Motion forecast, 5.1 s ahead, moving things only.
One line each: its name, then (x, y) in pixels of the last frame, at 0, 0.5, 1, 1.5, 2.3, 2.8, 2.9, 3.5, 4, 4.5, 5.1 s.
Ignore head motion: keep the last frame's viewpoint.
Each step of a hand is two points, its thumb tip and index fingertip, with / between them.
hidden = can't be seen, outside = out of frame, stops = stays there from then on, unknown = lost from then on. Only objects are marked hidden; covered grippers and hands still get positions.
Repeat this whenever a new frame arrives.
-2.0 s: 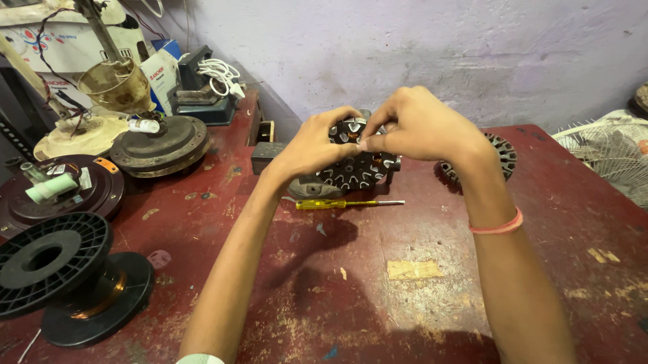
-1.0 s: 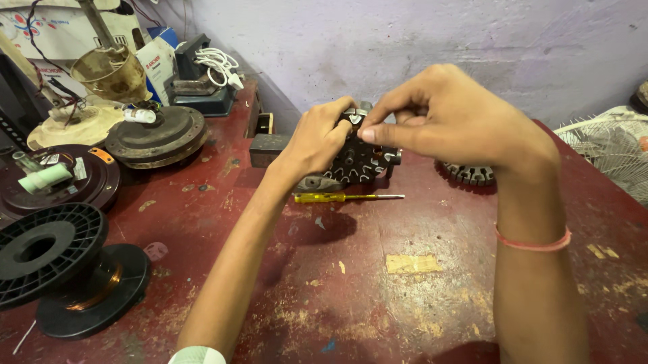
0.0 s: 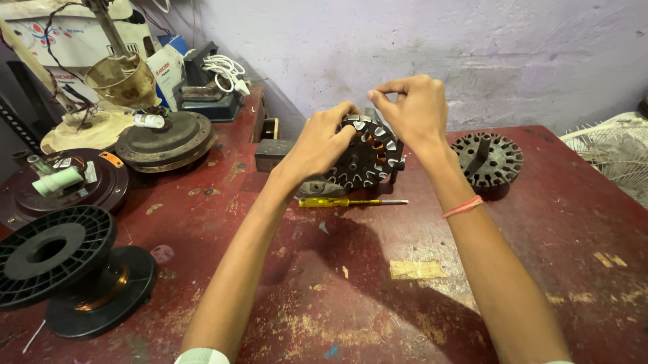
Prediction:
thin copper wire: (369, 98) (366, 109) (390, 105) (388, 112) (394, 142) (371, 165) (366, 167) (351, 158) (360, 101) (358, 104) (377, 111)
left hand: (350, 124)/(355, 117) (350, 126)/(349, 113) (353, 132)/(358, 117) (357, 136)/(355, 122) (357, 133)/(342, 122) (357, 144)/(344, 117) (362, 145)/(350, 114) (372, 141)/(353, 110) (355, 126)/(347, 108) (352, 126)/(342, 100) (351, 127)/(356, 118)
right hand: (373, 92)/(379, 88) (372, 105)/(377, 103) (397, 103)/(400, 102) (402, 111)/(405, 106) (409, 139)/(403, 130) (381, 164)/(377, 158) (371, 166)/(364, 158) (353, 158)/(349, 147) (366, 95)/(369, 93) (363, 100)/(371, 97) (384, 110)/(392, 104)

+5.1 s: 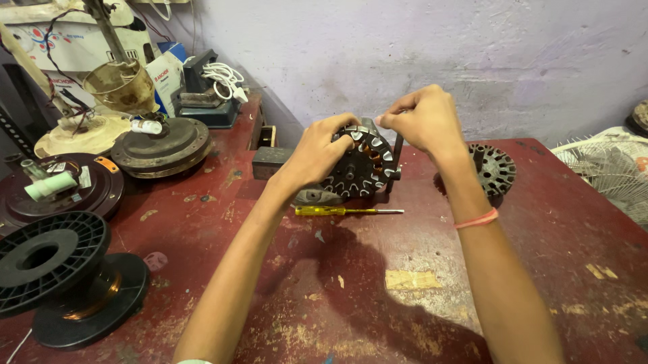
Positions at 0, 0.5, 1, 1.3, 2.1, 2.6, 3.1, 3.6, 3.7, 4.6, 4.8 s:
thin copper wire: (376, 121) (372, 120) (368, 152) (357, 156) (337, 166) (309, 202) (315, 191) (394, 81) (413, 74) hidden hidden
left hand: (350, 137)/(355, 129) (352, 136)/(355, 128) (350, 138)/(353, 127) (352, 145)/(352, 131) (362, 156)/(352, 129) (351, 137)/(349, 131) (357, 142)/(349, 132) (344, 142)/(348, 126) (346, 142)/(350, 126) (358, 146)/(352, 127) (355, 147)/(350, 129)
right hand: (382, 121)/(390, 115) (380, 118)/(386, 111) (377, 152)/(376, 144) (363, 156)/(364, 146) (349, 166)/(344, 155) (319, 202)/(315, 193) (325, 192)/(320, 182) (430, 58)/(434, 62) (450, 48)/(459, 51) (437, 114)/(445, 48) (375, 133)/(356, 97)

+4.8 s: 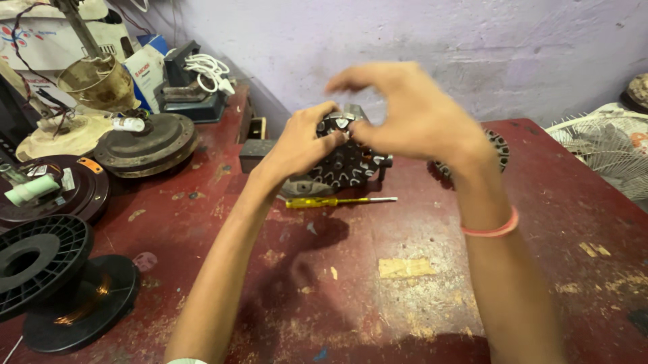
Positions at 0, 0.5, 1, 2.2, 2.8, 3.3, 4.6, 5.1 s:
thin copper wire: hidden hidden (329, 124) (335, 105) (330, 105) (327, 101) (346, 108) (346, 132)
left hand: (340, 137)/(335, 118) (342, 133)/(342, 114) (341, 138)/(338, 118) (333, 129)/(343, 102) (326, 122)/(332, 113) (329, 123)/(329, 112) (330, 121)/(343, 118) (339, 137)/(342, 117)
right hand: (356, 120)/(335, 83) (344, 128)/(326, 116) (332, 122)/(335, 111) (341, 101)/(339, 95) (334, 99)/(336, 94) (330, 97)/(335, 91) (353, 104)/(365, 99) (363, 127)/(356, 127)

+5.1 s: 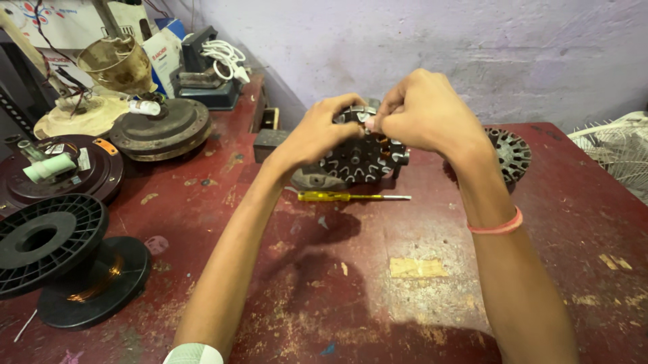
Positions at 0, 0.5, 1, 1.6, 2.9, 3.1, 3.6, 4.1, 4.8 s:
thin copper wire: (369, 125) (355, 115) (354, 100) (350, 93) (365, 102) (366, 101) (370, 103) (376, 96) (375, 119)
left hand: (362, 130)/(365, 110) (371, 110)/(353, 111) (350, 115)/(362, 99) (354, 113)/(349, 94) (353, 112)/(359, 104) (354, 112)/(358, 109) stops
right hand: (387, 122)/(380, 121) (366, 115)/(374, 125) (358, 98)/(368, 87) (356, 90)/(364, 85) (372, 100)/(375, 97) (373, 100)/(381, 97) (375, 103)/(384, 101) (384, 96)/(397, 92) (390, 115)/(385, 113)

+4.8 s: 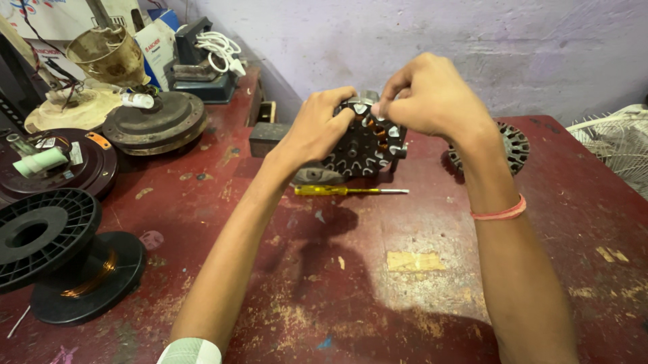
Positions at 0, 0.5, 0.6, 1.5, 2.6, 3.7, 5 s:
thin copper wire: (374, 110) (358, 123) (355, 120) (351, 92) (370, 90) (369, 99) (342, 119)
left hand: (352, 108)/(354, 102) (357, 123)/(354, 100) (364, 133)/(351, 111) (350, 109)/(359, 94) (354, 113)/(349, 99) stops
right hand: (389, 106)/(383, 104) (367, 125)/(363, 121) (365, 121)/(362, 117) (365, 90)/(353, 80) (374, 85)/(385, 77) (376, 98)/(390, 100) (350, 118)/(348, 114)

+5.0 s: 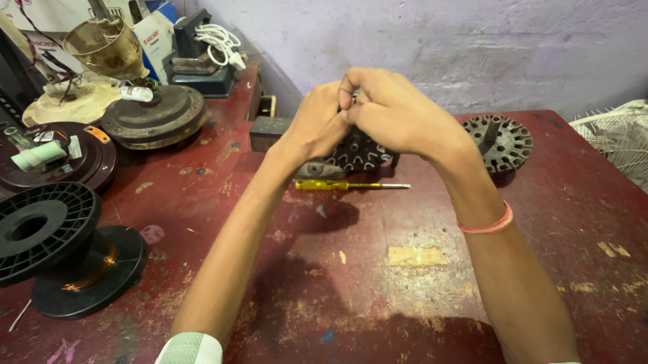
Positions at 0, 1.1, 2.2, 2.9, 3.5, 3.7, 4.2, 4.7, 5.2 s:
thin copper wire: (344, 113) (368, 85) (386, 94) (365, 99) (346, 103) (350, 96) (350, 92) (374, 90) (384, 78)
left hand: (358, 103)/(352, 99) (353, 98)/(351, 91) (356, 108)/(356, 98) (353, 131)/(348, 113) (358, 97)/(350, 103) (355, 101)/(354, 90) (359, 107)/(350, 84) (354, 107)/(358, 91) (356, 107)/(355, 99)
right hand: (352, 112)/(350, 108) (374, 79)/(393, 76) (402, 85)/(401, 83) (345, 132)/(340, 123) (361, 98)/(354, 94) (368, 92)/(360, 88) (355, 82)/(370, 74) (381, 88)/(394, 83) (395, 73)/(404, 67)

